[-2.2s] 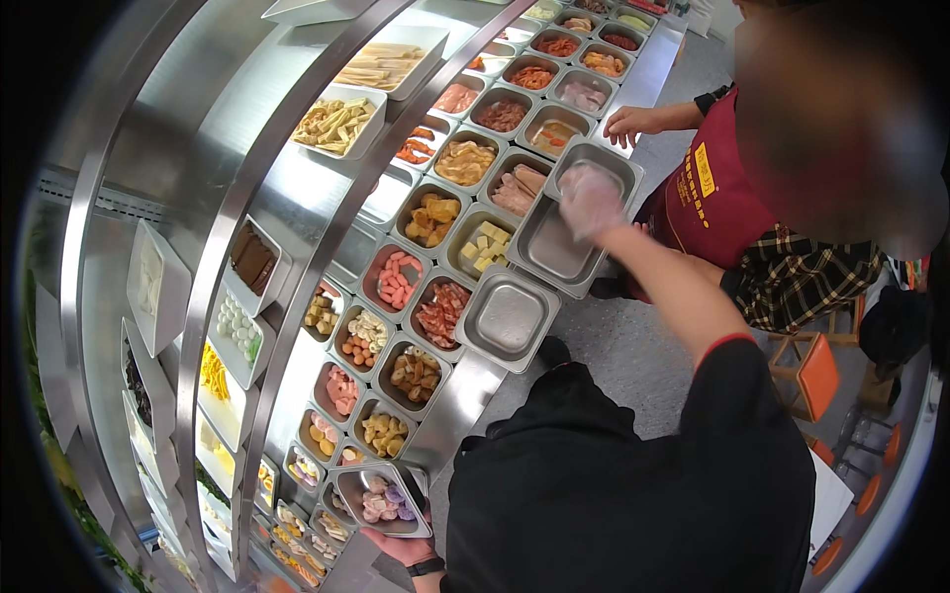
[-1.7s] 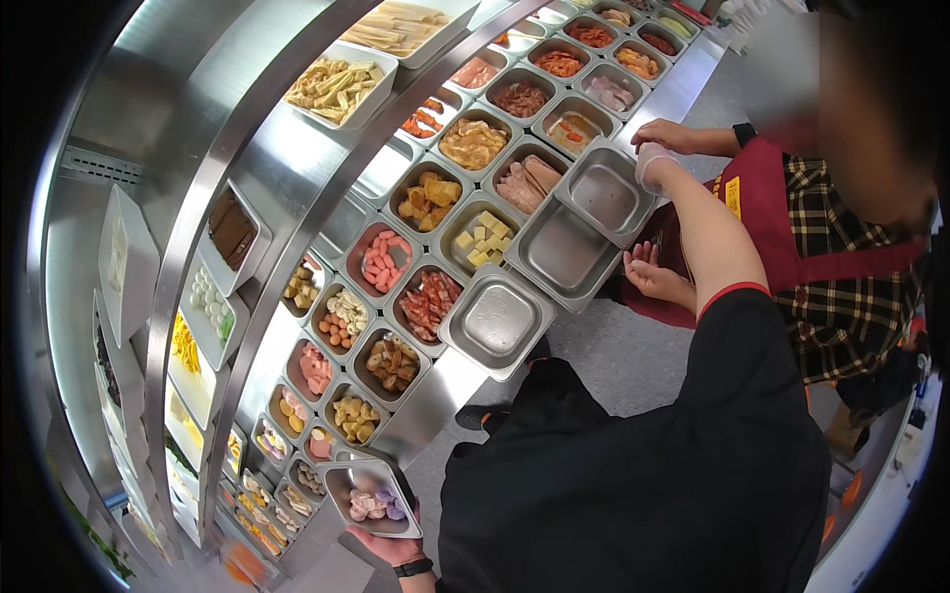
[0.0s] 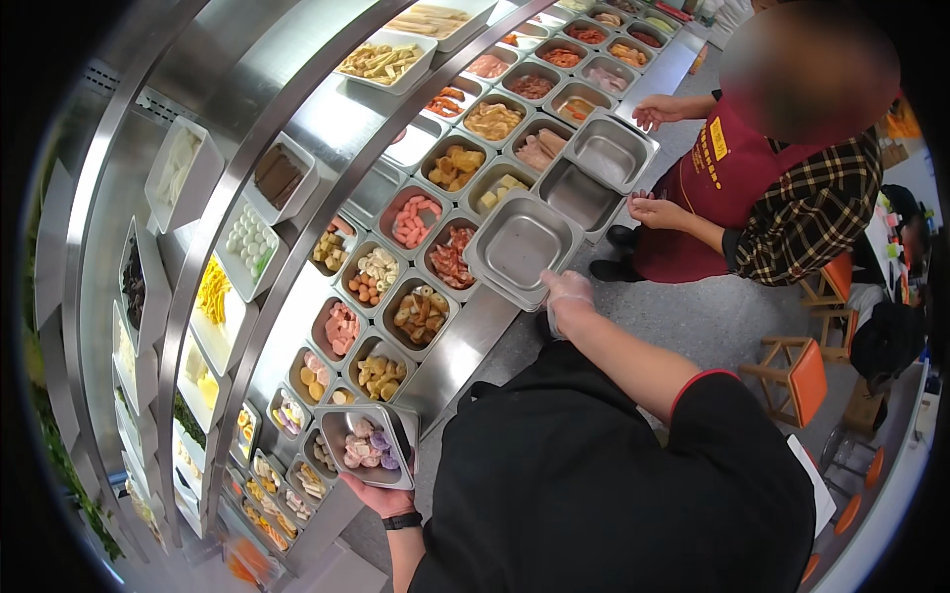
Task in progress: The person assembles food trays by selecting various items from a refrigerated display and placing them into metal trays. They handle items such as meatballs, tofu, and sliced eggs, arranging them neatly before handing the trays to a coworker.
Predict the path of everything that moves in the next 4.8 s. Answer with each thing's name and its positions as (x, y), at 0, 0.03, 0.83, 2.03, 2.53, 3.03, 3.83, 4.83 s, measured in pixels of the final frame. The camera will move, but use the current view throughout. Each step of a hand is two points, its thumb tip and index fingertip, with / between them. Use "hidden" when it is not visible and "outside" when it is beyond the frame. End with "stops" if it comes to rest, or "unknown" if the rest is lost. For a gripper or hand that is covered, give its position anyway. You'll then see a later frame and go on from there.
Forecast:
steel tray with pink and purple meatballs: (368, 445) (368, 445) (379, 450) (374, 443) (375, 452) (375, 448) (399, 473) (370, 470)
empty square steel tray: (522, 249) (521, 246) (508, 268) stops
empty square steel tray: (610, 151) (610, 151) (610, 151) (515, 247) (520, 249) (517, 251) (517, 251) (525, 229)
left hand: (337, 471)/(357, 436) (337, 472)/(357, 437) (352, 478)/(372, 441) (346, 473)/(365, 436) (347, 482)/(363, 447) (348, 478)/(362, 442) (368, 503)/(382, 465) (341, 501)/(361, 466)
right hand: (542, 273)/(546, 284) (545, 268)/(549, 277) (575, 179)/(581, 174) (544, 273)/(548, 262) (542, 271)/(548, 271) (535, 311)/(545, 312) (396, 507)/(378, 496) (548, 263)/(552, 278)

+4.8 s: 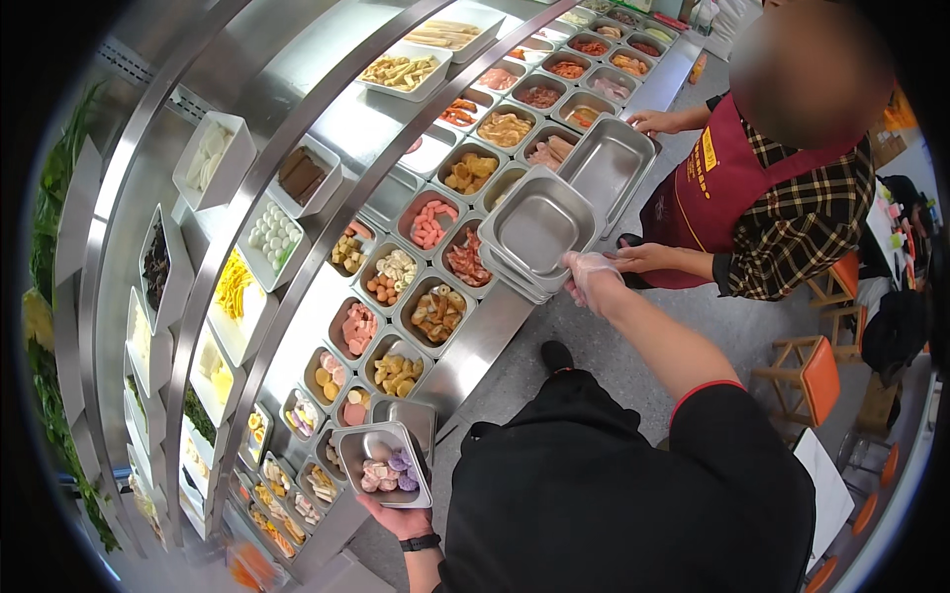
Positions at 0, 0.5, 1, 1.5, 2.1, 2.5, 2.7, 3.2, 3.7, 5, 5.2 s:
steel tray with pink and purple meatballs: (384, 466) (382, 457) (386, 469) (386, 473) (382, 480) (392, 482) (397, 487) (396, 494) (392, 480) (391, 459) (396, 456)
empty square steel tray: (539, 225) (532, 229) (549, 203) (531, 209) (544, 204) (539, 239) (532, 240) (513, 201) (537, 226) (531, 240) (531, 240)
left hand: (354, 496)/(375, 462) (350, 487)/(372, 453) (357, 500)/(378, 465) (356, 505)/(375, 470) (357, 512)/(377, 477) (366, 514)/(388, 478) (370, 519)/(392, 483) (371, 527)/(388, 491) (366, 513)/(387, 477) (363, 486)/(387, 455) (364, 484)/(391, 451)
right hand: (561, 259)/(565, 273) (556, 251)/(560, 266) (592, 202)/(600, 210) (557, 227)/(564, 234) (582, 186)/(594, 189) (573, 223)/(566, 205) (565, 224)/(568, 219) (547, 214)/(554, 220) (554, 254)/(553, 266) (602, 218)/(612, 224) (601, 211)/(617, 213)

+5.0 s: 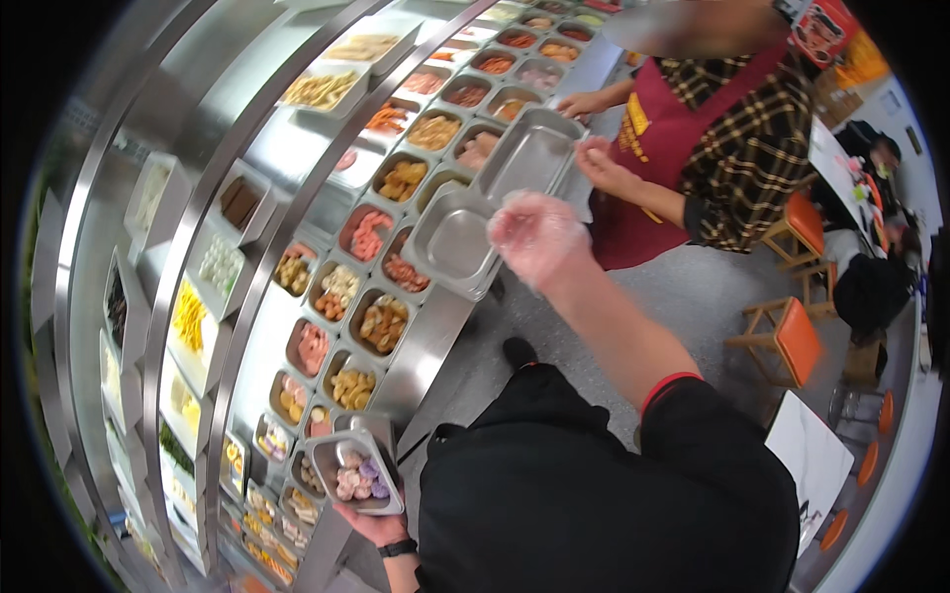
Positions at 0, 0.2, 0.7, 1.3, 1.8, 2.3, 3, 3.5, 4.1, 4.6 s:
steel tray with pink and purple meatballs: (355, 473) (359, 469) (360, 469) (364, 500) (357, 521) (375, 525) (377, 528) (353, 561) (300, 540) (300, 514)
left hand: (331, 502)/(352, 469) (331, 500)/(355, 465) (335, 500)/(357, 467) (338, 530)/(344, 501) (336, 550)/(340, 518) (350, 551)/(357, 519) (358, 558)/(365, 526) (343, 589)/(339, 558) (286, 561)/(292, 540) (284, 528)/(294, 508)
right hand: (512, 201)/(523, 205) (512, 194)/(529, 193) (480, 245)/(488, 234) (421, 369)/(414, 353) (359, 535)/(345, 511) (358, 554)/(355, 543) (380, 565)/(360, 542) (339, 564)/(319, 559) (287, 499)/(280, 491) (293, 519)/(291, 510)

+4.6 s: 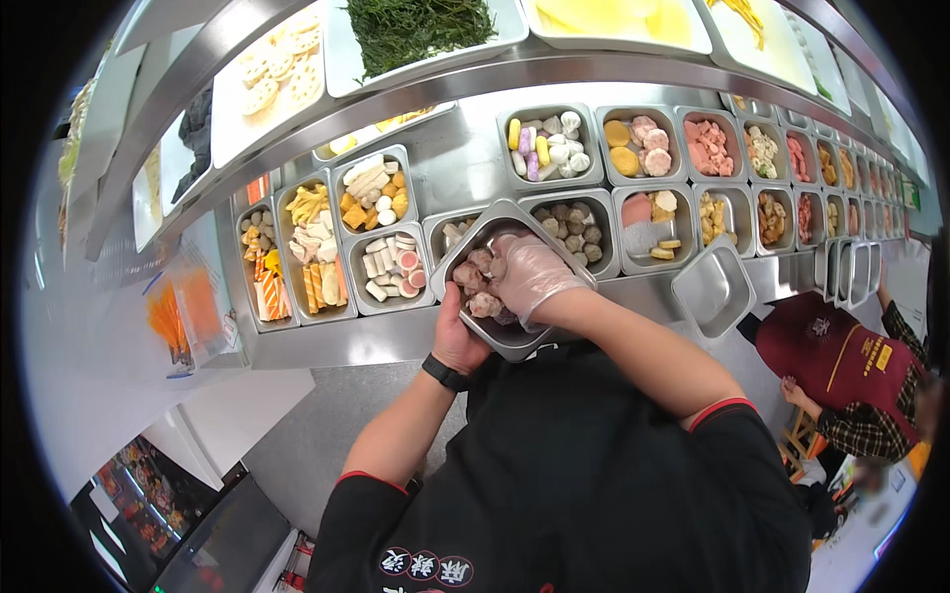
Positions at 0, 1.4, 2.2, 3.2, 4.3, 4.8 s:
steel tray with pink and purple meatballs: (509, 279) (413, 315) (397, 313) (395, 316) (418, 302) (384, 336)
left hand: (446, 276)/(487, 256) (360, 331)/(390, 302) (349, 318)/(389, 296) (358, 329)/(388, 306) (373, 300)/(413, 277) (336, 337)/(361, 321)
right hand: (501, 281)/(497, 260) (469, 261)/(471, 218) (395, 302)/(397, 290) (419, 336)/(410, 308) (520, 367)/(524, 358) (548, 296)/(550, 283)

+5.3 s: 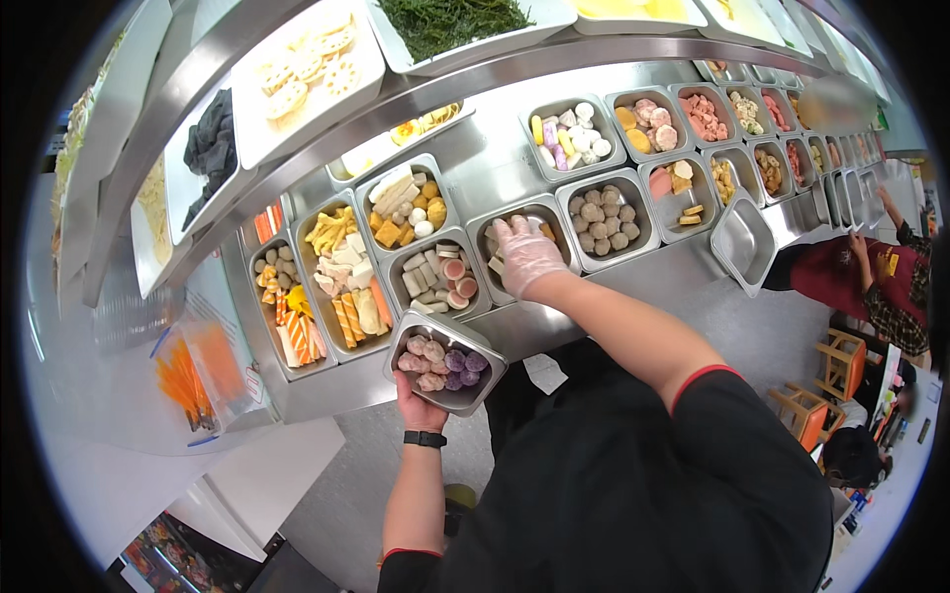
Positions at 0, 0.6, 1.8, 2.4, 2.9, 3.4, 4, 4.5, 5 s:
steel tray with pink and purple meatballs: (444, 363) (447, 365) (425, 359) (462, 327) (476, 326) (485, 331) (496, 329) (480, 324) (482, 323)
bunch of pale rectangular food sticks: (496, 254) (505, 244) (499, 236) (527, 236) (459, 296) (475, 306) (483, 300) stops
left hand: (391, 372)/(415, 344) (394, 371)/(419, 344) (384, 368)/(410, 341) (409, 342)/(436, 315) (428, 338)/(452, 313) (436, 339)/(461, 315) (449, 334)/(469, 311) (431, 336)/(453, 309) (433, 335)/(456, 311)
right hand: (515, 262)/(507, 225) (506, 262)/(506, 236) (493, 265)/(492, 256) (515, 252)/(507, 223) (470, 335)/(453, 312) (506, 312)/(503, 304) (491, 297)/(498, 283) (526, 308)/(530, 289) (525, 319)/(525, 295)

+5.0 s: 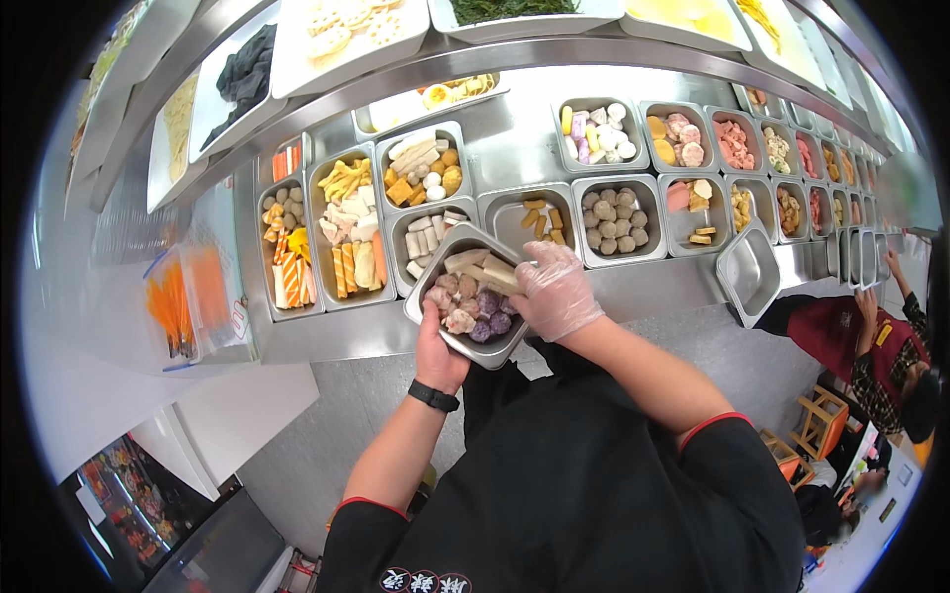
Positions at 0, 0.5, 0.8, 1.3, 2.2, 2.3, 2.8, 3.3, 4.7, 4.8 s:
steel tray with pink and purple meatballs: (475, 295) (445, 322) (435, 327) (433, 314) (454, 302) (458, 301) (475, 292) (474, 312) (485, 309) (482, 307)
bunch of pale rectangular food sticks: (487, 270) (454, 299) (446, 303) (444, 291) (463, 278) (467, 277) (468, 258) (481, 290) (503, 277) (495, 275)
bunch of small golden-brown sausages: (542, 221) hidden hidden hidden (531, 216) (527, 211) (483, 255) (537, 260) (526, 288) (525, 288)
left hand: (425, 297)/(452, 279) (394, 327)/(420, 306) (386, 332)/(412, 310) (385, 315)/(414, 294) (401, 308)/(426, 287) (405, 304)/(431, 284) (429, 292)/(455, 273) (427, 322)/(447, 312) (484, 283)/(495, 263) (470, 285)/(473, 261)
right hand: (518, 299)/(523, 275) (542, 243)/(526, 232) (534, 248)/(520, 236) (527, 251)/(517, 230) (535, 230)/(528, 226) (525, 231)/(519, 225) (479, 275)/(472, 264) (534, 280)/(525, 269) (525, 309)/(518, 298) (524, 308)/(517, 297)

